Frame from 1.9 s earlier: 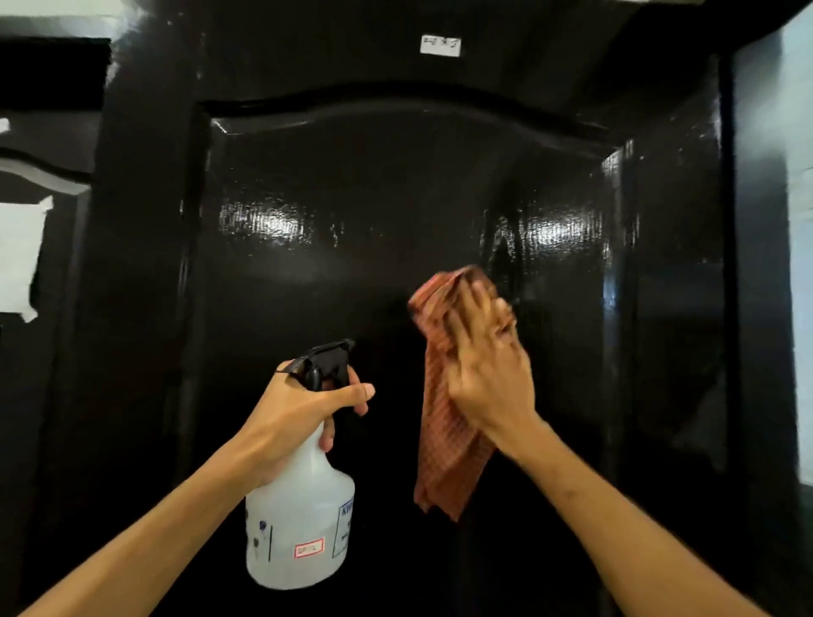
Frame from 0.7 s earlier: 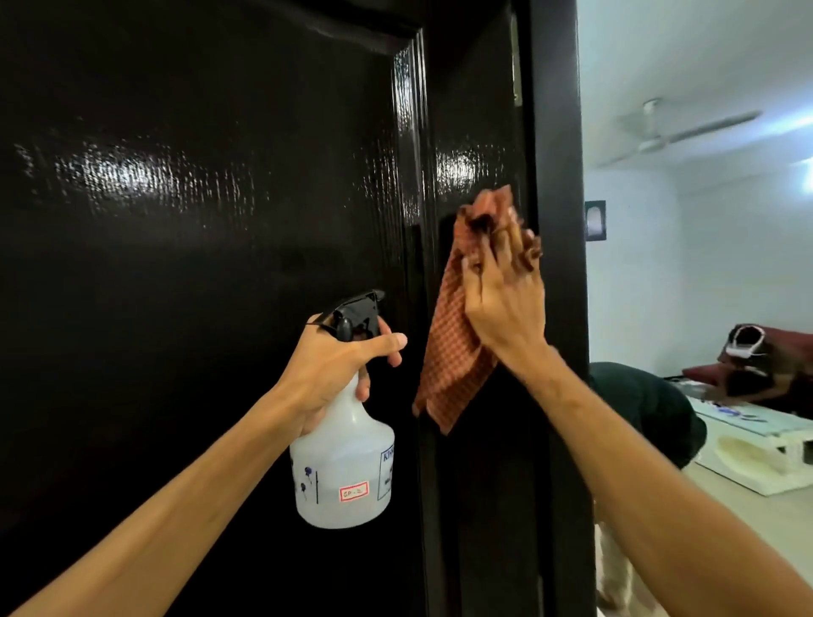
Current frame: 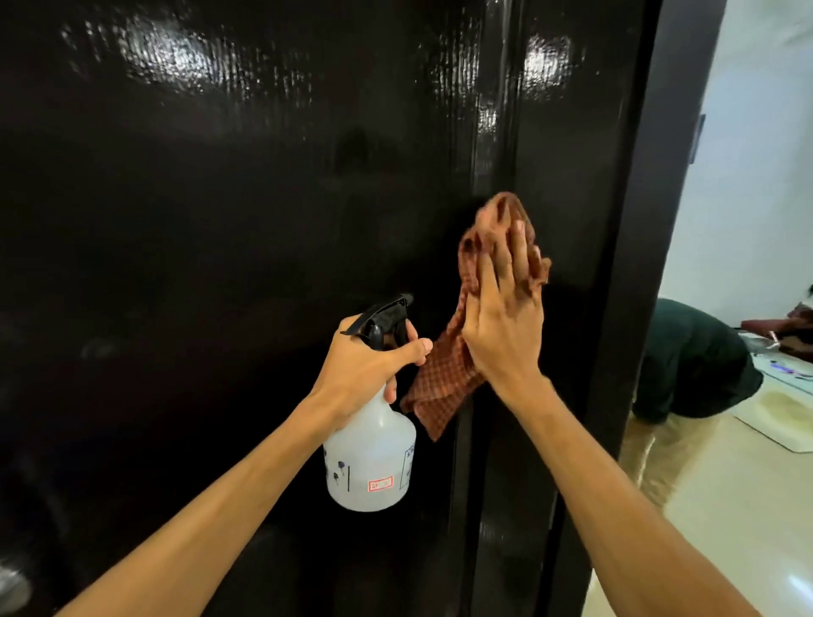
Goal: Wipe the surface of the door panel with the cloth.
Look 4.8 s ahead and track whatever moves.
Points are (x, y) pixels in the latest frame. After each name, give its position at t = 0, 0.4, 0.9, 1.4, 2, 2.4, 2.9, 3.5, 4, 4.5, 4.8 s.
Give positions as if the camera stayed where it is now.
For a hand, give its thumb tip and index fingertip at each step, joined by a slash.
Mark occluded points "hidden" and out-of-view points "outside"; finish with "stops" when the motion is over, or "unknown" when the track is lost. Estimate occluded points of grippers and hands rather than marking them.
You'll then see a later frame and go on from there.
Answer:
white spray bottle with black trigger: (371, 424) (343, 464) (199, 507) outside outside outside outside outside outside outside outside
orange checkered cloth: (475, 312) (462, 341) (316, 402) (87, 403) outside outside outside (48, 569) outside outside (10, 494)
left hand: (429, 343)/(413, 348) (394, 383)/(381, 385) (225, 406)/(214, 418) outside outside outside outside outside outside outside outside
right hand: (480, 281)/(494, 232) (454, 322)/(477, 281) (307, 380)/(303, 334) (77, 372)/(25, 326) outside outside outside (73, 572)/(47, 515) outside outside (55, 503)/(11, 475)

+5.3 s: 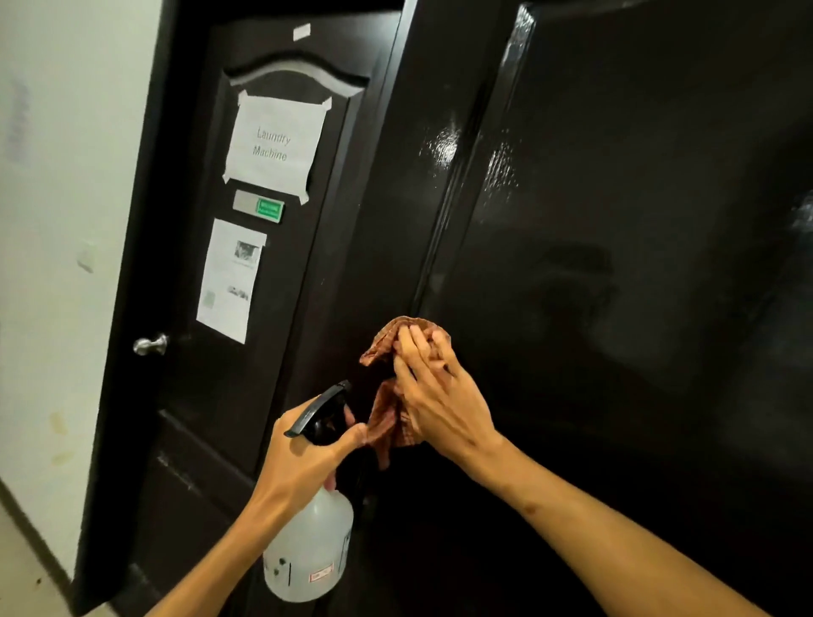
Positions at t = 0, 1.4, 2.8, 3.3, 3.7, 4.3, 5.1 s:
white spray bottle with black trigger: (311, 511) (342, 492) outside outside outside outside outside
orange checkered cloth: (398, 382) (455, 326) outside outside outside outside outside
left hand: (366, 425)/(354, 416) (398, 408)/(387, 407) (730, 560)/(696, 544) outside outside outside outside
right hand: (412, 389)/(414, 342) (475, 329)/(460, 297) outside outside outside outside outside

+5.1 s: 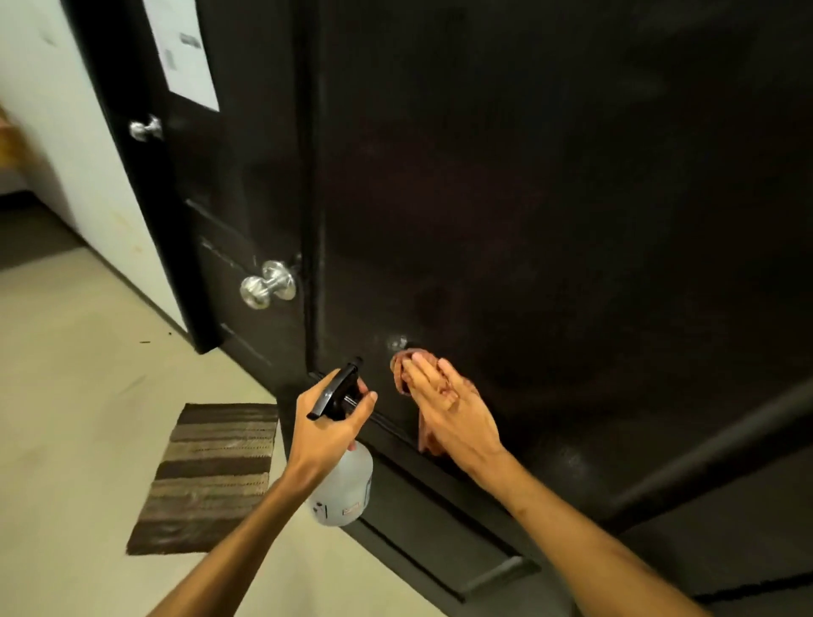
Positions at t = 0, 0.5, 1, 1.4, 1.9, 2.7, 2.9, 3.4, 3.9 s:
white spray bottle with black trigger: (340, 457) (243, 409) (200, 376) (217, 359) (181, 349) (161, 312) (171, 305) (244, 343) (389, 412)
orange checkered cloth: (419, 394) (314, 315) (304, 281) (307, 257) (262, 236) (304, 258) (325, 240) (441, 318) (583, 352)
left hand: (372, 394)/(365, 394) (277, 349)/(269, 351) (242, 324)/(234, 323) (259, 306)/(254, 298) (221, 294)/(215, 288) (210, 270)/(200, 270) (222, 264)/(213, 258) (305, 311)/(299, 308) (458, 389)/(455, 382)
right hand: (434, 404)/(411, 362) (323, 320)/(303, 283) (321, 285)/(311, 248) (327, 259)/(307, 222) (265, 228)/(257, 218) (318, 256)/(316, 237) (349, 240)/(353, 229) (464, 312)/(487, 304) (612, 363)/(645, 343)

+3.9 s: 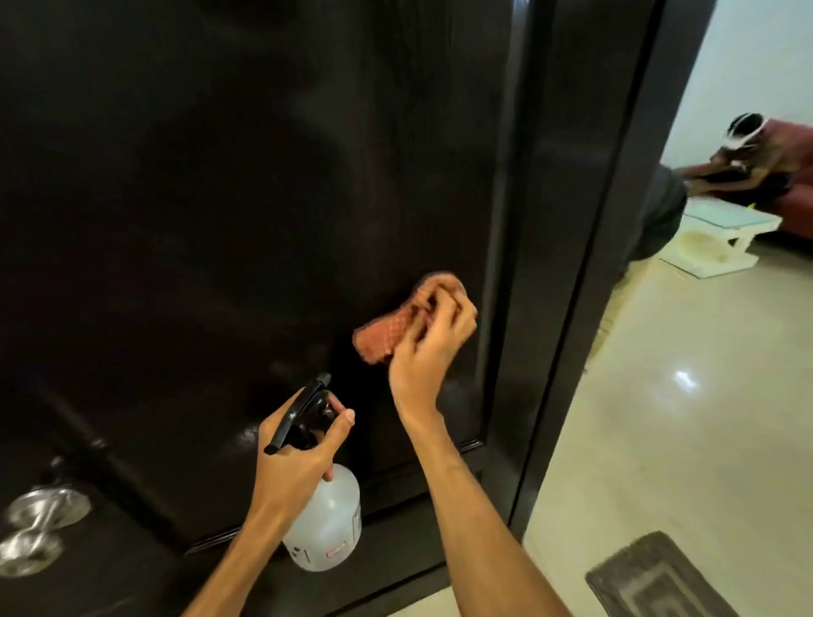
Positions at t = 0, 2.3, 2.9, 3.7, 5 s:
white spray bottle with black trigger: (319, 486) outside outside outside outside
orange checkered cloth: (404, 321) (292, 429) (194, 519) (253, 521) (257, 525)
left hand: (353, 417)/(347, 415) (185, 552)/(175, 561) outside outside (219, 547)/(209, 538)
right hand: (423, 314)/(430, 288) (300, 429)/(298, 395) (186, 559)/(158, 555) (263, 558)/(234, 560) (268, 533)/(275, 508)

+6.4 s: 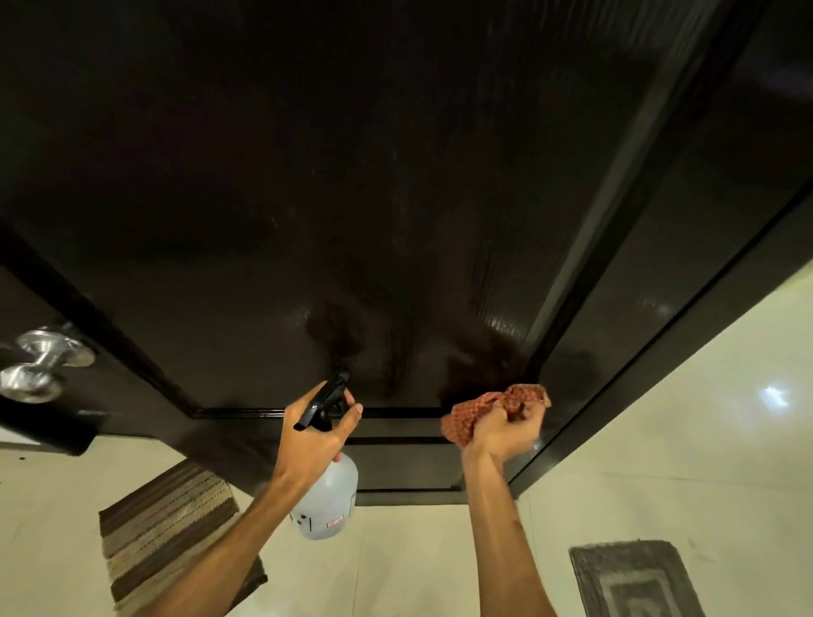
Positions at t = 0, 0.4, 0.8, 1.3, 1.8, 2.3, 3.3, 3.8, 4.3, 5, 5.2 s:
white spray bottle with black trigger: (324, 468) (272, 486) (132, 531) outside outside outside outside outside outside outside outside
orange checkered cloth: (489, 411) (473, 364) (258, 346) (41, 398) (91, 384) outside outside (75, 390) outside (73, 384) (38, 370)
left hand: (359, 407)/(352, 408) (307, 418)/(299, 418) (156, 440)/(145, 445) outside outside outside outside outside outside outside outside
right hand: (498, 409)/(511, 394) (480, 358)/(498, 344) (267, 341)/(257, 325) (83, 385)/(29, 355) (111, 390)/(61, 360) outside (4, 410)/(19, 384) (6, 433)/outside outside (113, 366)/(114, 336) (63, 354)/(53, 318)

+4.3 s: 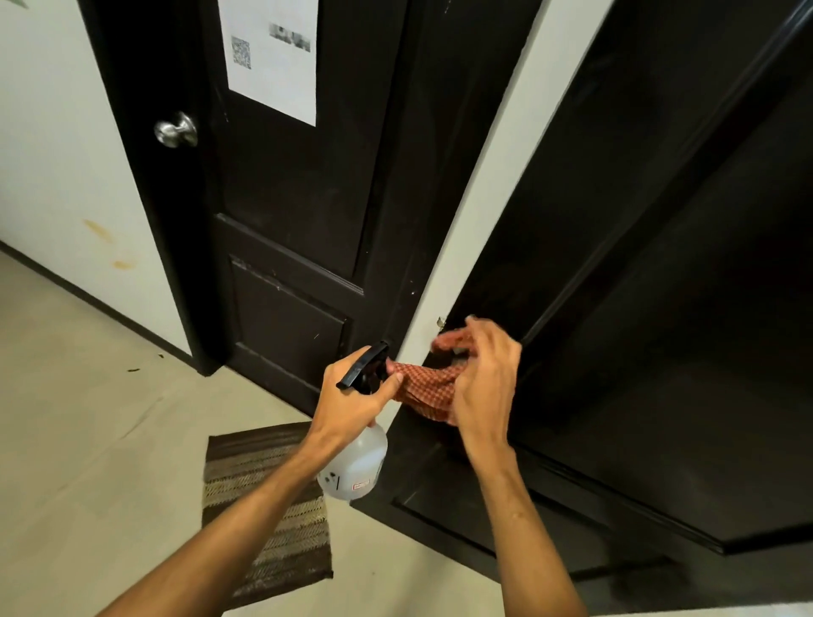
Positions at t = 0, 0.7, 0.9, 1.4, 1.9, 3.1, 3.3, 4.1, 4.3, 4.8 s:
white spray bottle with black trigger: (354, 434) (389, 424) (405, 430) (403, 431) (400, 428) (368, 421) (356, 413) (362, 409) (380, 411) (392, 411)
orange checkered cloth: (434, 382) (489, 381) (504, 369) (477, 354) (485, 394) (435, 359) (434, 362) (518, 360) (505, 371) (489, 382)
left hand: (399, 373)/(394, 367) (434, 362)/(431, 358) (456, 372)/(447, 375) (451, 377)/(440, 376) (446, 370)/(435, 371) (423, 370)/(426, 347) (414, 364)/(415, 341) (420, 369)/(413, 365) (436, 369)/(428, 366) (441, 363)/(433, 361)
right hand: (478, 362)/(475, 321) (534, 385)/(546, 364) (530, 367)/(540, 341) (495, 358)/(483, 328) (491, 391)/(508, 371) (444, 364)/(439, 358) (438, 365)/(432, 360) (506, 358)/(520, 350) (501, 360)/(513, 349) (500, 365)/(496, 349)

